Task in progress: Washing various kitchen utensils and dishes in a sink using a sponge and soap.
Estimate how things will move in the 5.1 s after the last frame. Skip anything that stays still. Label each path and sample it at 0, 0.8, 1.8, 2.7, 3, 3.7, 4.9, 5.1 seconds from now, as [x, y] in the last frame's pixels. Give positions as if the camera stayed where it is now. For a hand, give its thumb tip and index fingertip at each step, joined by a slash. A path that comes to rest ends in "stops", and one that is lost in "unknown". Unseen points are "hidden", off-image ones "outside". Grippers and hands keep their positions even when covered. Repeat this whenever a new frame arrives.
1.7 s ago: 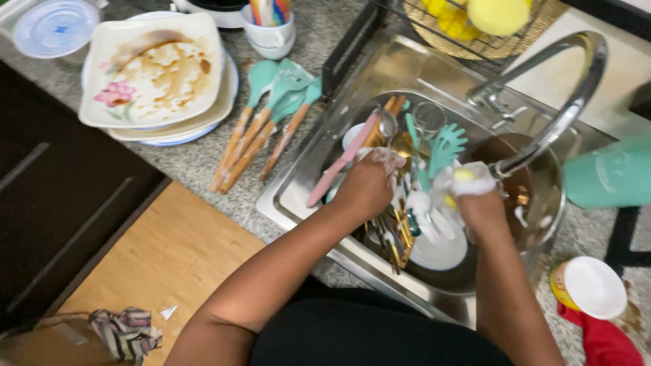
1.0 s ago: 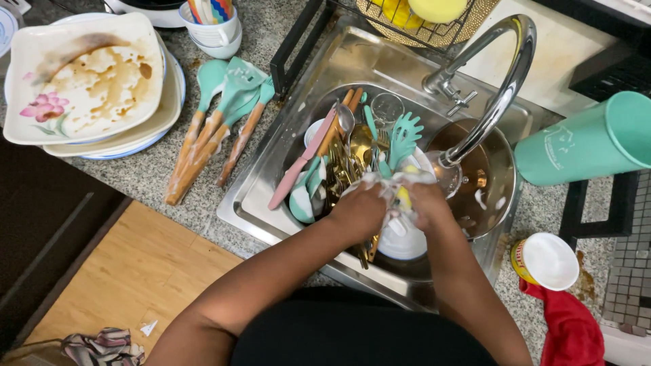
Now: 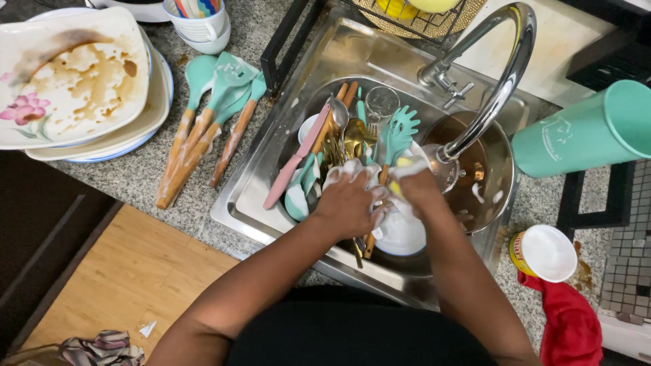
yellow sponge: [401, 177] [424, 186] [448, 167] [404, 168] [405, 166] [387, 169] [434, 144] [399, 183]
teal pasta server with wooden handle: [388, 163] [414, 175] [376, 186] [365, 185] [364, 184] [371, 184] [381, 189] [376, 189]
left hand: [383, 213]/[382, 194] [382, 193]/[389, 188] [374, 190]/[380, 190] [359, 185]/[370, 183] [361, 186]/[372, 187] [372, 190]/[381, 188] [381, 196]/[385, 187] [378, 201]/[385, 180]
right hand: [389, 170]/[399, 153] [423, 166]/[420, 161] [468, 139]/[467, 136] [406, 180]/[412, 172] [415, 169]/[415, 162] [390, 183]/[389, 162] [433, 160]/[449, 141] [390, 188]/[394, 172]

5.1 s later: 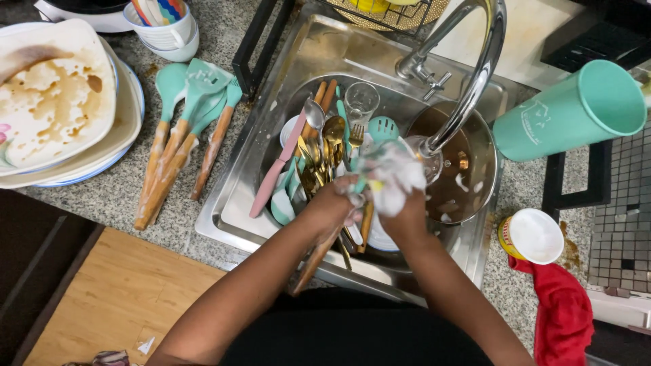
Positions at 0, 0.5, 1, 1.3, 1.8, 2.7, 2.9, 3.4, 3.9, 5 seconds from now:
yellow sponge: [378, 183] [388, 162] [416, 136] [406, 156] [394, 146] [420, 167] [429, 168] [408, 157] [392, 169] [409, 170]
teal pasta server with wooden handle: [357, 189] [360, 190] [363, 192] [360, 183] [363, 189] [370, 195] [363, 188] [371, 194] [366, 198] [371, 202]
left hand: [361, 202]/[365, 180] [356, 203]/[366, 180] [369, 202]/[370, 182] [355, 201]/[366, 174] [365, 200]/[374, 175] [369, 208]/[382, 184] [365, 201]/[371, 174] [366, 208]/[378, 187] [366, 209]/[376, 184] [367, 215]/[379, 197]
right hand: [370, 188]/[372, 172] [385, 170]/[386, 148] [425, 149]/[425, 138] [432, 152]/[416, 143] [384, 157]/[400, 137] [426, 150]/[412, 151] [438, 152]/[426, 156] [394, 159]/[410, 135] [380, 174]/[386, 161] [400, 173]/[394, 168]

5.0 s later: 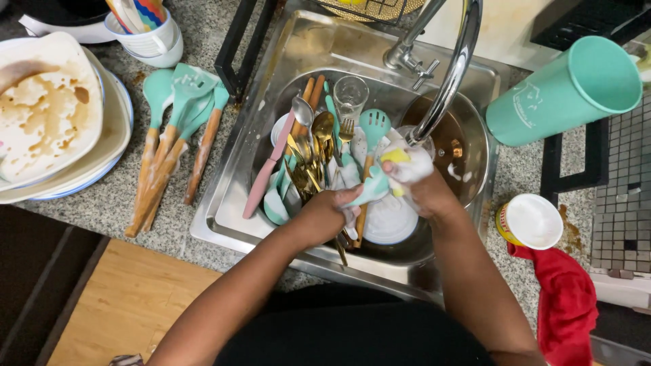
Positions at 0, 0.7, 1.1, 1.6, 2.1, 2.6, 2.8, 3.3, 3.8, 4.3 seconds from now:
yellow sponge: [396, 163] [398, 172] [371, 163] [388, 164] [386, 168] [409, 167] [393, 163] [404, 169] [398, 175] [399, 167]
teal pasta server with wooden handle: [361, 197] [365, 192] [360, 193] [364, 192] [367, 192] [371, 188] [364, 184] [365, 192] [359, 186] [367, 198]
left hand: [358, 210]/[369, 192] [348, 213]/[367, 185] [343, 213]/[361, 185] [350, 213]/[365, 185] [346, 215]/[364, 186] [355, 212]/[371, 184] [347, 208]/[361, 175] [358, 209]/[368, 186] [345, 204]/[354, 180] [358, 215]/[364, 194]
right hand: [386, 166]/[381, 162] [400, 146]/[409, 137] [371, 167]/[373, 153] [389, 154]/[397, 144] [384, 144]/[384, 142] [415, 143]/[396, 141] [394, 147]/[394, 141] [401, 138]/[384, 139] [407, 160]/[402, 152] [406, 146]/[408, 139]

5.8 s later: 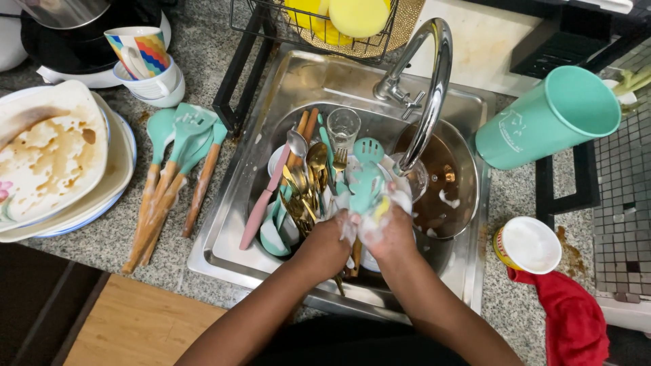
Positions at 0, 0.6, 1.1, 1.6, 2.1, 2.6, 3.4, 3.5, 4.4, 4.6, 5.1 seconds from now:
yellow sponge: [381, 208] [382, 208] [408, 203] [368, 219] [400, 197] [377, 201] [380, 188] [369, 192] [391, 179] [389, 178] [380, 188]
teal pasta server with wooden handle: [357, 208] [361, 213] [366, 224] [358, 228] [364, 224] [356, 203] [346, 194] [346, 202] [358, 206] [358, 205] [356, 200]
left hand: [350, 230]/[355, 218] [350, 240]/[357, 222] [362, 237]/[357, 234] [358, 241]/[350, 235] [358, 233]/[353, 232] [354, 214]/[357, 221] [347, 209]/[353, 194] [348, 217]/[354, 197] [355, 222]/[352, 205] [355, 221]/[352, 202] [348, 220]/[350, 196]
right hand: [389, 185]/[379, 175] [393, 192]/[396, 181] [393, 178]/[378, 177] [369, 205]/[368, 193] [398, 182]/[390, 175] [387, 187]/[386, 177] [382, 190]/[381, 170] [367, 194]/[385, 164] [388, 187]/[396, 177] [388, 191]/[395, 177] [378, 185]/[385, 162]

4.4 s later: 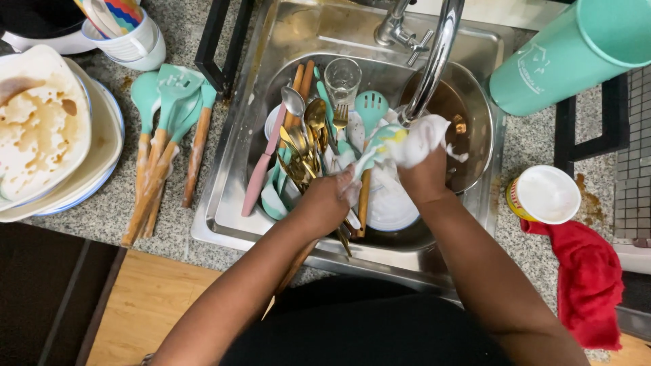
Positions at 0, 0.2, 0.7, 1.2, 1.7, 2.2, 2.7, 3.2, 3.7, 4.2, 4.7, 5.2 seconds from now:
yellow sponge: [395, 137] [392, 136] [383, 148] [381, 151] [393, 141] [379, 160] [386, 156] [393, 138] [373, 158] [381, 152] [427, 122] [368, 166]
teal pasta server with wooden handle: [360, 169] [360, 168] [358, 162] [356, 161] [363, 172] [354, 165] [363, 175] [359, 169] [348, 170] [360, 169] [388, 149] [379, 137]
left hand: [357, 186]/[354, 168] [357, 185]/[354, 165] [350, 184]/[351, 158] [352, 181]/[351, 158] [356, 190]/[358, 168] [354, 178]/[362, 174] [358, 189]/[365, 176] [353, 190]/[356, 168] [350, 180]/[355, 162] [358, 186]/[364, 164] [353, 179]/[367, 201] [345, 175]/[350, 196]
right hand: [392, 146]/[401, 134] [392, 150]/[399, 134] [381, 144]/[388, 119] [375, 149]/[388, 123] [399, 145]/[402, 133] [382, 167]/[381, 145] [392, 151]/[393, 140] [392, 133]/[389, 123] [366, 157]/[361, 160] [382, 141]/[381, 136] [428, 117]/[423, 122] [361, 167]/[362, 151]

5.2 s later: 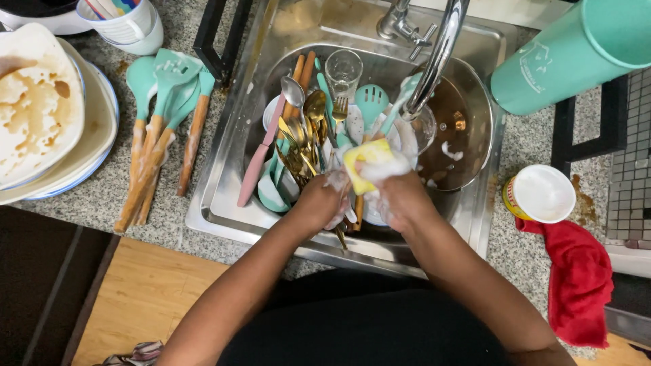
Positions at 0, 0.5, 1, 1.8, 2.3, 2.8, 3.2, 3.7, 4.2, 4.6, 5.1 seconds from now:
yellow sponge: [368, 165] [399, 137] [367, 162] [362, 171] [384, 150] [356, 173] [364, 175] [396, 166] [422, 145] [369, 170] [360, 165]
teal pasta server with wooden handle: [380, 136] [377, 148] [375, 139] [378, 145] [374, 149] [327, 106] [316, 103] [300, 163] [317, 158] [322, 174] [336, 169]
left hand: [345, 173]/[349, 194] [354, 187]/[348, 180] [342, 196]/[334, 179] [339, 192]/[340, 175] [341, 196]/[340, 173] [330, 168]/[340, 166] [339, 168]/[345, 147] [337, 175]/[329, 156] [315, 175]/[312, 156] [333, 180]/[332, 174] [336, 188]/[334, 170]
right hand: [361, 166]/[363, 150] [394, 133]/[399, 132] [361, 161]/[363, 150] [351, 172]/[355, 165] [373, 145]/[376, 147] [354, 171]/[346, 162] [360, 180]/[351, 166] [391, 169]/[391, 161] [416, 146]/[422, 132] [363, 172]/[360, 158] [350, 166]/[351, 159]

